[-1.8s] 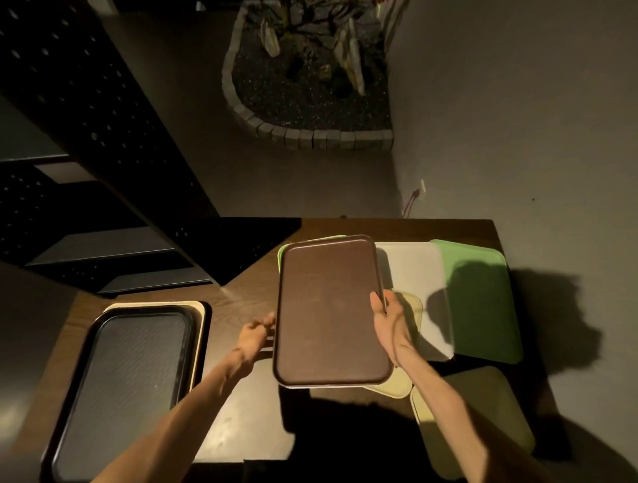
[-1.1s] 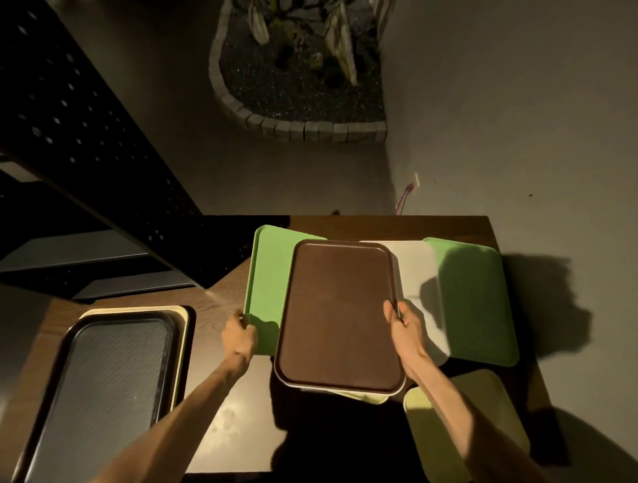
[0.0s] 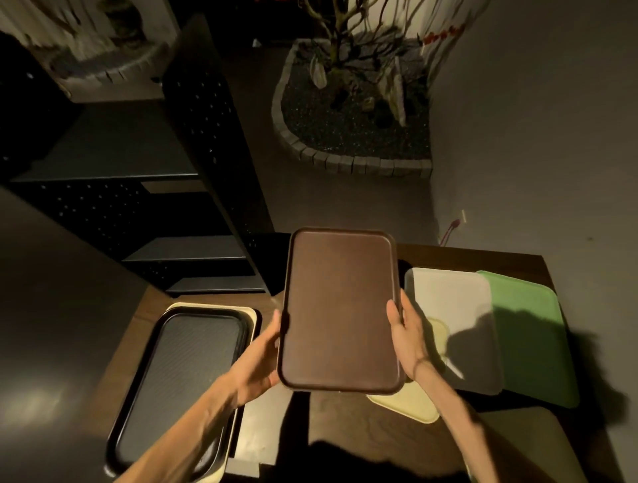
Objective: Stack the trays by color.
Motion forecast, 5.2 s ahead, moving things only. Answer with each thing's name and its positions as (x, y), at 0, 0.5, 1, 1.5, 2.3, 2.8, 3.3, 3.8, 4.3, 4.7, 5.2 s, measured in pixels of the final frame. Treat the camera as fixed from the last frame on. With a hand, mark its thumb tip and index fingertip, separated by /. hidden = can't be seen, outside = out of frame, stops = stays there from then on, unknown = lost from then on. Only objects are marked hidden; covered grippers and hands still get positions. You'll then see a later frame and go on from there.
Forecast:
brown tray nested on a white tray: (341, 309) (295, 356) (200, 392) (169, 395) (175, 388) (192, 353) stops
white tray: (457, 327) (457, 327) (457, 327) (457, 327) (457, 327) (457, 327) (457, 327) (457, 327) (451, 322) (446, 326) (467, 302)
left hand: (285, 319)/(309, 326) (250, 360)/(251, 361) (151, 392)/(150, 402) (111, 398)/(116, 402) (130, 388)/(127, 372) (209, 332)/(211, 317) (297, 328)/(305, 317) (386, 346)/(395, 337) (435, 361)/(443, 355) (436, 358)/(441, 355) (427, 324)/(424, 320)
right hand: (391, 304)/(397, 290) (337, 344)/(348, 340) (237, 381)/(241, 391) (208, 390)/(211, 402) (214, 380)/(223, 385) (256, 336)/(261, 335) (347, 335)/(351, 328) (452, 359)/(455, 351) (502, 358)/(516, 356) (498, 355)/(491, 357) (531, 325)/(524, 326)

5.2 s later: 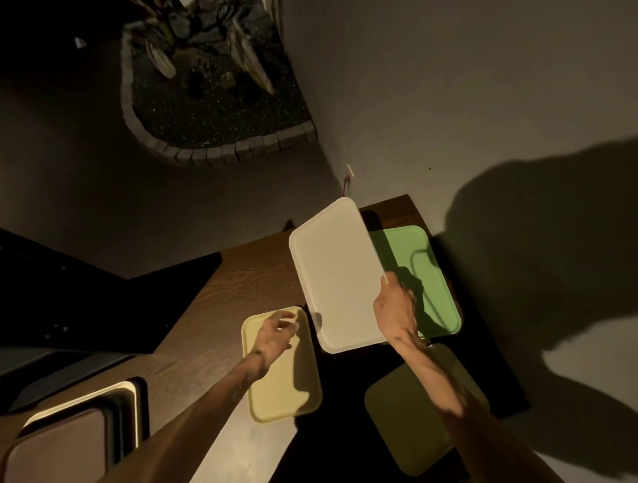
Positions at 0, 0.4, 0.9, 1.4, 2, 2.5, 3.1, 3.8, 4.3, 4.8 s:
white tray: (341, 276) (300, 296) (281, 313) (296, 310) (219, 285) (195, 376) (221, 439) (260, 432) (245, 306) (247, 315)
green tray: (419, 279) (419, 279) (403, 283) (373, 261) (264, 291) (235, 328) (207, 354) (261, 344) (279, 351) (282, 353)
brown tray: hidden hidden hidden hidden (400, 333) (400, 333) hidden hidden (418, 335) (412, 324)
left hand: (297, 324)/(297, 318) (270, 305)/(273, 309) (249, 317)/(253, 323) (265, 308)/(274, 313) (226, 298)/(246, 303) (187, 353)/(194, 364) (133, 398)/(154, 391) (221, 369)/(222, 365) (259, 358)/(255, 361) (259, 364)/(256, 358)
right hand: (387, 284)/(384, 286) (352, 297)/(350, 307) (361, 320)/(370, 316) (336, 288)/(343, 292) (222, 329)/(235, 337) (219, 333)/(223, 332) (244, 326)/(259, 322) (306, 348)/(297, 346) (368, 354)/(379, 350) (363, 341)/(369, 339)

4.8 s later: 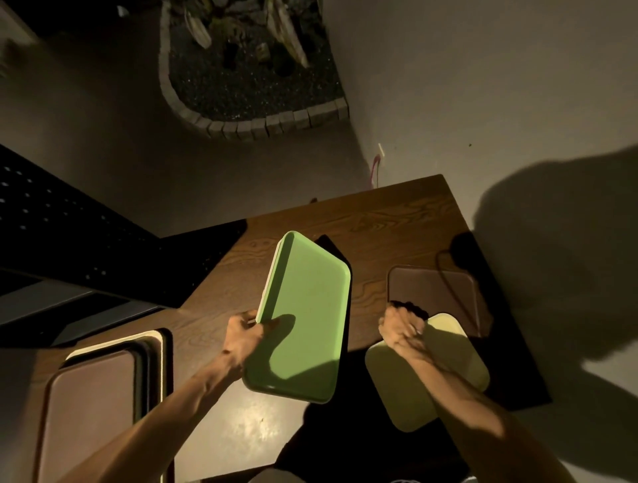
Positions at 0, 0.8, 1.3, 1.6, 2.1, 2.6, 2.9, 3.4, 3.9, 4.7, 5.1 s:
white tray: (270, 279) (241, 276) (236, 278) (233, 281) (232, 274) (237, 272) (231, 265) hidden hidden hidden hidden
green tray: (302, 317) (278, 311) (274, 314) (271, 317) (271, 304) (246, 296) (236, 288) (191, 307) (130, 334) hidden hidden
brown tray: (435, 304) (372, 259) (355, 253) (343, 255) (321, 272) (288, 297) (272, 295) (252, 312) (199, 336) (124, 416) (83, 437)
small yellow tray: (427, 371) (373, 330) (371, 334) (369, 342) (367, 334) (421, 329) stops
left hand: (279, 324)/(276, 318) (251, 321)/(250, 317) (247, 325)/(247, 321) (247, 327)/(248, 327) (253, 313)/(254, 312) (260, 306)/(260, 301) (256, 309)/(253, 301) (207, 317)/(213, 315) (127, 372)/(148, 356) (70, 428)/(74, 427) (23, 451)/(22, 467)
right hand: (382, 316)/(388, 315) (339, 268)/(346, 271) (330, 265)/(339, 270) (321, 268)/(331, 274) (297, 261)/(305, 271) (253, 273)/(263, 283) (244, 267)/(249, 279) (266, 275)/(271, 267) (227, 285)/(249, 299) (158, 381)/(152, 378) (116, 402)/(144, 386)

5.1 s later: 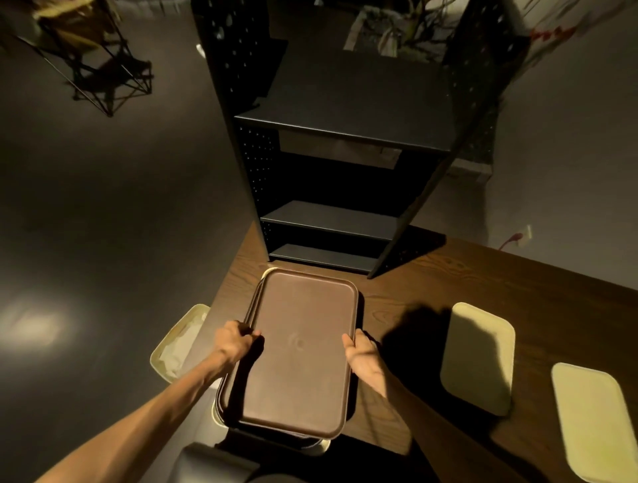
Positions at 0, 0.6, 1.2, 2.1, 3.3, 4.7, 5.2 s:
brown tray: (297, 349) (288, 352) (287, 352) (282, 343) stops
small yellow tray: (478, 358) (478, 358) (478, 358) (478, 358) (477, 357) (515, 304) (447, 311)
small yellow tray: (596, 423) (596, 423) (596, 423) (596, 423) (597, 425) (528, 323) (494, 319)
left hand: (259, 333)/(253, 346) (236, 342)/(242, 336) (241, 342)/(239, 333) (384, 327)/(391, 317) (461, 364)/(446, 347) (537, 328)/(535, 309) (468, 336)/(469, 317)
right hand: (345, 337)/(354, 335) (328, 374)/(341, 361) (329, 358)/(331, 364) (439, 348)/(437, 352) (570, 413)/(565, 406) (532, 295)/(536, 269) (486, 293)/(474, 278)

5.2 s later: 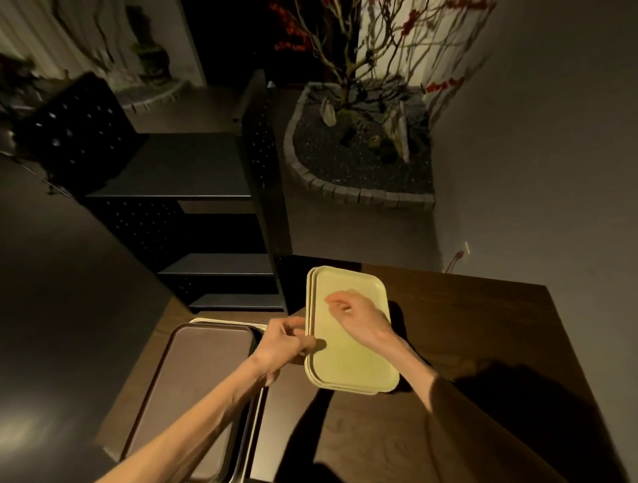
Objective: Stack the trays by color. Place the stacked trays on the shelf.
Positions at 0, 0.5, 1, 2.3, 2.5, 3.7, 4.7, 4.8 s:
brown tray: (191, 393) (191, 393) (191, 393) (179, 474) (173, 474) (157, 461) (130, 286) (135, 288)
small yellow tray: (311, 329) (261, 417) hidden hidden hidden hidden (132, 274) (135, 274)
small yellow tray: (351, 329) (265, 351) (191, 392) (185, 397) (182, 397) (156, 374) (113, 214) (118, 214)
left hand: (315, 347)/(320, 330) (214, 368)/(225, 365) (153, 390)/(155, 393) (156, 387)/(150, 395) (156, 385)/(148, 397) (99, 387)/(131, 381) (8, 214)/(66, 229) (14, 209)/(73, 227)
right hand: (333, 306)/(328, 295) (302, 317)/(319, 313) (226, 384)/(232, 370) (199, 403)/(233, 396) (191, 399)/(229, 398) (156, 379)/(199, 358) (96, 243)/(155, 230) (111, 238)/(162, 229)

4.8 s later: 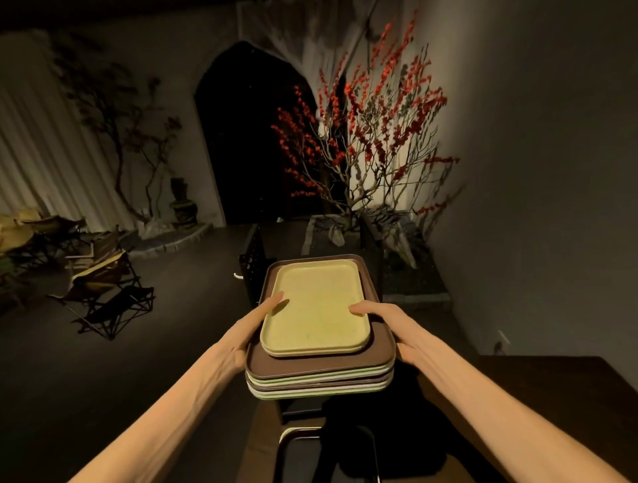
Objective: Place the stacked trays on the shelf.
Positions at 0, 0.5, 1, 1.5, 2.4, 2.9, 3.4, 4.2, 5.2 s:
green tray: (321, 394) (322, 364) (320, 317) (318, 309) stops
white tray: (321, 381) (322, 351) hidden hidden (315, 297) stops
green tray: (321, 377) (322, 348) hidden hidden (315, 293) stops
brown tray: (321, 364) (321, 335) (316, 294) (316, 286) stops
small yellow tray: (315, 355) (322, 329) (315, 289) (315, 282) stops
small yellow tray: (315, 306) (319, 287) (314, 258) (313, 254) (315, 265) stops
large black tray: (324, 458) (324, 458) (324, 458) (324, 458) outside outside outside outside (328, 402)
left hand: (288, 301)/(297, 315) (284, 306)/(293, 326) (289, 286)/(294, 297) (286, 282)/(292, 294) outside outside outside outside (291, 407)/(296, 411)
right hand: (346, 314)/(348, 312) (352, 288)/(350, 298) (347, 281)/(347, 290) (346, 277)/(344, 287) (358, 477)/(368, 466) outside outside (365, 468)/(378, 476) (355, 409)/(352, 416)

